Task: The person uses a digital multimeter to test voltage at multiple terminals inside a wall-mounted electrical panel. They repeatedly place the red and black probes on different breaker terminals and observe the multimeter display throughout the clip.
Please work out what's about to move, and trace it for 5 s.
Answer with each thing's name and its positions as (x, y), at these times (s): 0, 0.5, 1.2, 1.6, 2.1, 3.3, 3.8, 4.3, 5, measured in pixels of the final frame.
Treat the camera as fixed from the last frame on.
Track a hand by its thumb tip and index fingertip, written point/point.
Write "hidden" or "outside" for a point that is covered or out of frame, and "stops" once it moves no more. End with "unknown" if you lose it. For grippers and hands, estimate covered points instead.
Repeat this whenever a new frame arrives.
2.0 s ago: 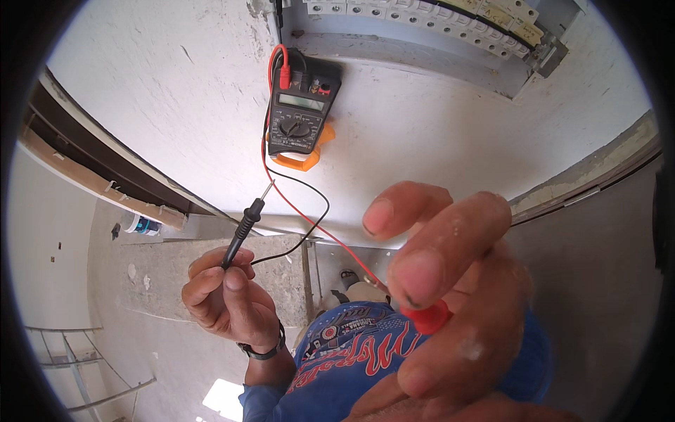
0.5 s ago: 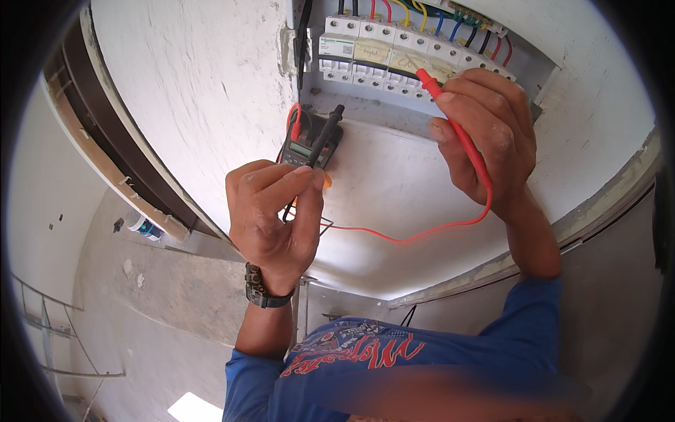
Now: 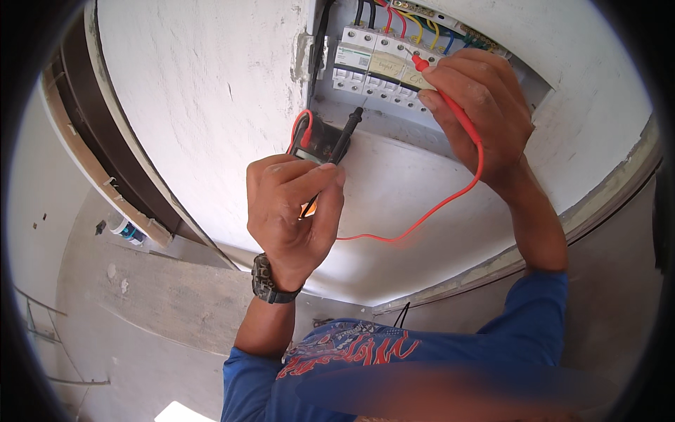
red multimeter probe: (448, 99) (434, 85) (439, 74) (446, 52) (453, 53) (457, 76) (467, 61) (458, 74) (450, 83)
black multimeter probe: (343, 142) (359, 133) (375, 123) (385, 107) (387, 109) (396, 132) (402, 113) (408, 123) (404, 129)
left hand: (331, 177)/(330, 174) (356, 164)/(357, 163) (379, 159)/(381, 149) (410, 165)/(405, 151) (416, 165)/(411, 148) (403, 173)/(403, 156) (425, 173)/(423, 155) (421, 168)/(424, 154) (415, 169)/(418, 154)
right hand: (423, 91)/(435, 75) (409, 78)/(412, 62) (415, 65)/(416, 54) (434, 57)/(430, 47) (443, 55)/(438, 47) (431, 67)/(438, 58) (450, 63)/(453, 55) (436, 66)/(439, 58) (423, 72)/(429, 62)

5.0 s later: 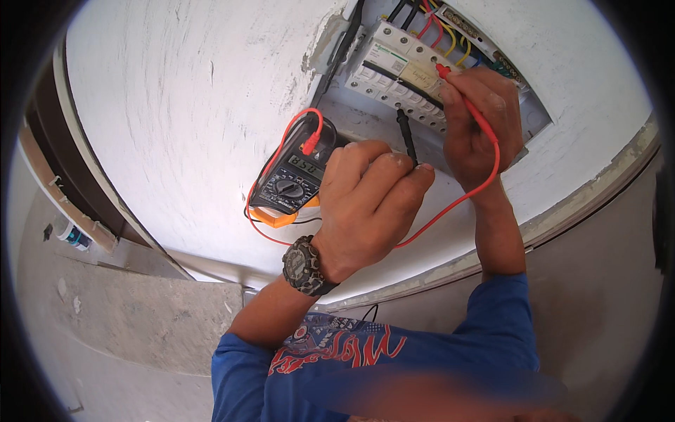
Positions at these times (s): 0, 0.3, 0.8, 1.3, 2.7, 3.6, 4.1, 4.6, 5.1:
red multimeter probe: (468, 103) (468, 107) (463, 106) (470, 98) (483, 103) (498, 94) (481, 116) (481, 116) (470, 119)
black multimeter probe: (408, 141) (406, 142) (404, 141) (410, 138) (422, 142) (416, 130) (416, 144) (418, 142) (406, 137)
left hand: (413, 183)/(424, 171) (407, 182)/(421, 171) (405, 178)/(421, 169) (411, 175)/(422, 171) (417, 189)/(435, 178) (418, 167)/(424, 156) (414, 182)/(432, 163) (408, 185)/(434, 155) (405, 172)/(418, 143)
right hand: (439, 84)/(453, 77) (439, 87)/(453, 81) (436, 85)/(450, 81) (440, 80)/(453, 75) (460, 90)/(467, 83) (472, 80)/(476, 72) (453, 100)/(465, 90) (452, 97)/(464, 87) (444, 97)/(459, 91)

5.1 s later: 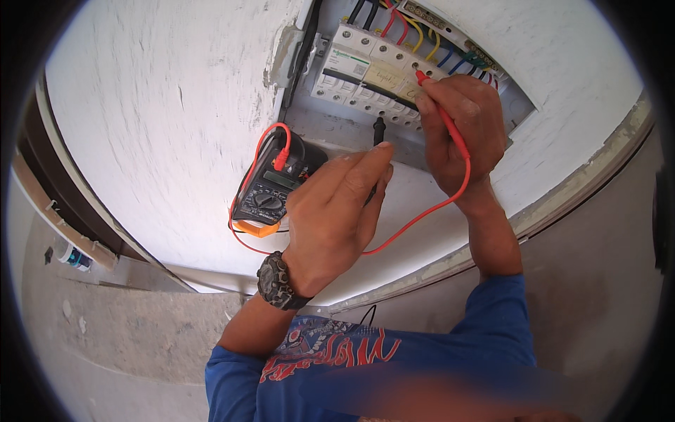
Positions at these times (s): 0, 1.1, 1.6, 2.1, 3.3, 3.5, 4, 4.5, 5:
red multimeter probe: (444, 114) (445, 114) (462, 100) (464, 101) (467, 117) (465, 118) (472, 107) (467, 116) (456, 108)
black multimeter probe: (378, 139) (379, 140) (388, 136) (394, 139) (393, 152) (393, 150) (404, 141) (396, 144) (385, 144)
left hand: (381, 175)/(389, 145) (383, 177)/(392, 149) (390, 176)/(401, 147) (395, 176)/(411, 149) (390, 191)/(408, 162) (391, 188)/(410, 159) (401, 176)/(419, 153) (395, 178)/(415, 152) (383, 183)/(401, 154)
right hand: (415, 93)/(429, 85) (415, 93)/(430, 88) (436, 84)/(437, 75) (444, 86)/(441, 74) (436, 94)/(448, 87) (434, 93)/(445, 86) (441, 90)/(449, 81) (437, 95)/(449, 86) (423, 88)/(434, 80)

